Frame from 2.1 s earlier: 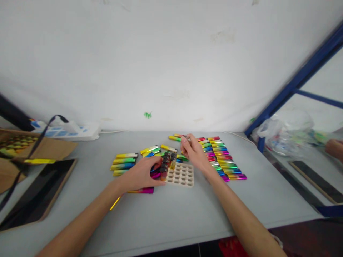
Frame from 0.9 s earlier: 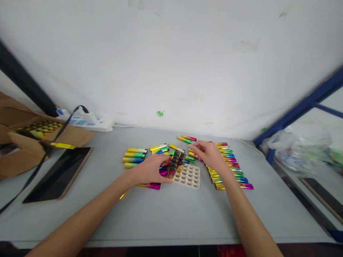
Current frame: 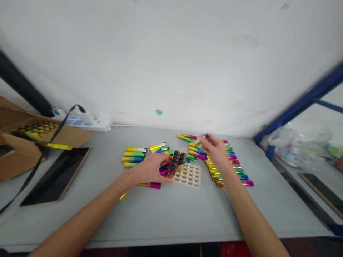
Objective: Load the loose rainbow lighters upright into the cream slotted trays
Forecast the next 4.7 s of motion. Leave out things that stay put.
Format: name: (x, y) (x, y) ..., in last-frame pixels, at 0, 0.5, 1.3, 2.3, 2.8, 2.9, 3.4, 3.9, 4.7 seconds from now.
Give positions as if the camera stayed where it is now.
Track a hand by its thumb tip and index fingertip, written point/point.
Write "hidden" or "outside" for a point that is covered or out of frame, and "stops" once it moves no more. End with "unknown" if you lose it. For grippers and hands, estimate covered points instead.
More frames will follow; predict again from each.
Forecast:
cream slotted tray: (185, 175) (185, 174) (185, 172) (185, 174) (185, 175) (185, 175) (191, 185) (189, 204) (163, 202)
gold-silver lighter: (200, 141) (200, 144) (200, 151) (186, 171) (180, 168) (164, 181) stops
left hand: (173, 180)/(166, 170) (173, 181)/(166, 169) (174, 179)/(167, 168) (174, 180)/(167, 168) (173, 180)/(167, 168) (173, 180)/(168, 169) (176, 191)/(174, 180) (170, 224)/(173, 204) (142, 224)/(136, 215)

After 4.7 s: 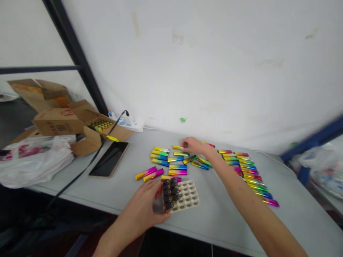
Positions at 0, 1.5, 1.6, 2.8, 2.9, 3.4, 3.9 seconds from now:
cream slotted tray: (182, 196) (190, 181) (190, 182) (191, 182) (191, 181) (206, 184) (215, 186)
gold-silver lighter: (180, 148) (208, 157) (209, 157) (208, 183) stops
left hand: (164, 211)/(161, 201) (178, 190)/(173, 175) (178, 190)/(174, 174) (178, 189)/(173, 177) (178, 189)/(173, 178) (190, 191)/(189, 182) (199, 191)/(198, 185)
right hand: (183, 150)/(182, 148) (202, 154)/(208, 165) (201, 156)/(206, 166) (196, 180)/(204, 184) (208, 163)/(214, 173) (237, 144)/(234, 149) (218, 153)/(217, 153)

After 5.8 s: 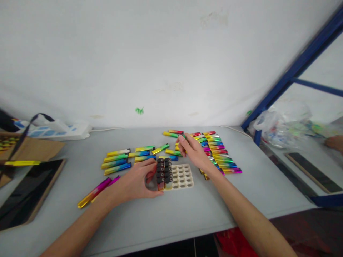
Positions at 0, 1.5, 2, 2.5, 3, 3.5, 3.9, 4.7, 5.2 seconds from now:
gold-green lighter: (184, 144) (171, 163) stops
gold-green lighter: (170, 134) (170, 134) (170, 134) (169, 133) (169, 132) (168, 138) (176, 128) (189, 140) (188, 143)
left hand: (160, 191)/(154, 182) (156, 188)/(150, 183) (156, 188)/(150, 183) (156, 187)/(153, 184) (157, 188)/(153, 184) (158, 187)/(154, 183) (158, 188)/(155, 183) (156, 184)/(150, 179) (156, 183)/(151, 180)
right hand: (179, 138)/(177, 147) (184, 147)/(185, 145) (174, 138)/(174, 134) (173, 135)/(173, 132) (173, 136)/(172, 131) (175, 140)/(175, 138) (183, 130)/(182, 129) (186, 129)/(187, 144) (184, 132)/(185, 148)

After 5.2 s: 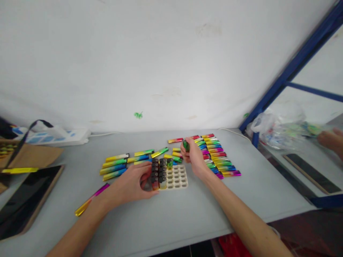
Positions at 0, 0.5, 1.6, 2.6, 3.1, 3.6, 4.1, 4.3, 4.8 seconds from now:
cream slotted tray: (171, 177) (173, 178) (174, 183) (175, 185) (175, 182) (175, 182) (175, 182) (175, 183) (171, 178)
gold-green lighter: (186, 146) (177, 158) (168, 175) stops
gold-green lighter: (160, 152) (160, 152) (160, 153) (187, 146) (188, 151) (187, 153) (185, 153) (186, 152) (181, 158)
left hand: (155, 188)/(150, 185) (157, 190)/(150, 184) (158, 194)/(153, 190) (159, 195)/(151, 190) (159, 195)/(152, 188) (159, 195)/(152, 188) (159, 194)/(153, 188) (160, 195)/(152, 188) (156, 190)/(149, 185)
right hand: (183, 136)/(184, 152) (175, 156)/(181, 158) (165, 151)/(163, 149) (188, 135)/(179, 138) (182, 140)/(187, 158) (181, 143)/(185, 160) (176, 146)/(184, 160) (177, 147)/(184, 158) (175, 157)/(182, 164)

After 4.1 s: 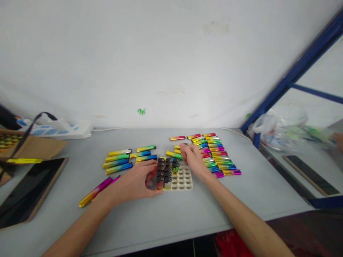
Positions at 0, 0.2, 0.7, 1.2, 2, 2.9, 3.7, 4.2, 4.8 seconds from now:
cream slotted tray: (176, 178) (176, 179) (173, 175) (172, 177) (161, 188) (164, 187) (178, 179) stops
gold-green lighter: (186, 151) (187, 149) (182, 156) (174, 166) (173, 174) stops
gold-green lighter: (146, 148) (146, 148) (146, 148) (146, 148) (145, 148) (148, 149) (189, 135) (187, 144) (185, 142)
left hand: (161, 189)/(154, 183) (161, 190)/(154, 183) (158, 185)/(150, 180) (158, 186)/(151, 181) (143, 206)/(127, 211) (151, 207)/(142, 201) (162, 192)/(158, 184) (161, 192)/(156, 186) (161, 191)/(153, 187)
right hand: (178, 143)/(185, 157) (179, 144)/(186, 155) (177, 154)/(184, 160) (171, 168)/(179, 172) (139, 154)/(139, 152) (153, 150)/(152, 147) (186, 131)/(185, 135) (187, 133)/(187, 151) (187, 132)/(182, 147)

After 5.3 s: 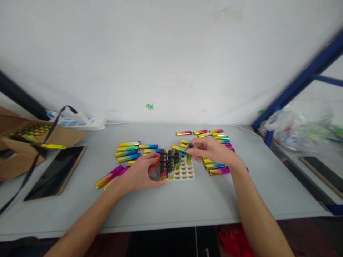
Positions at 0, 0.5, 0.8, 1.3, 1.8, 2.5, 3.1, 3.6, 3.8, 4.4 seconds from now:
cream slotted tray: (178, 169) (176, 172) (177, 172) (180, 176) (161, 191) (172, 184) (183, 172) (181, 169) (181, 169) (179, 166)
gold-green lighter: (189, 153) (183, 168) (181, 168) (179, 175) stops
gold-green lighter: (128, 148) (128, 148) (128, 148) (128, 148) (128, 150) (137, 131) (197, 138) (189, 142) (190, 140) (190, 137)
left hand: (165, 180)/(158, 175) (165, 181)/(161, 175) (166, 181)/(162, 172) (166, 190)/(163, 181) (146, 205)/(132, 202) (158, 196)/(153, 187) (168, 182)/(162, 173) (166, 178)/(160, 172) stops
right hand: (187, 153)/(191, 158) (177, 170)/(187, 170) (173, 176)/(184, 172) (169, 140)/(174, 149) (136, 150)/(135, 147) (144, 134)/(148, 130) (195, 126)/(193, 128) (186, 132)/(180, 135) (184, 132)/(184, 142) (184, 135)/(185, 142)

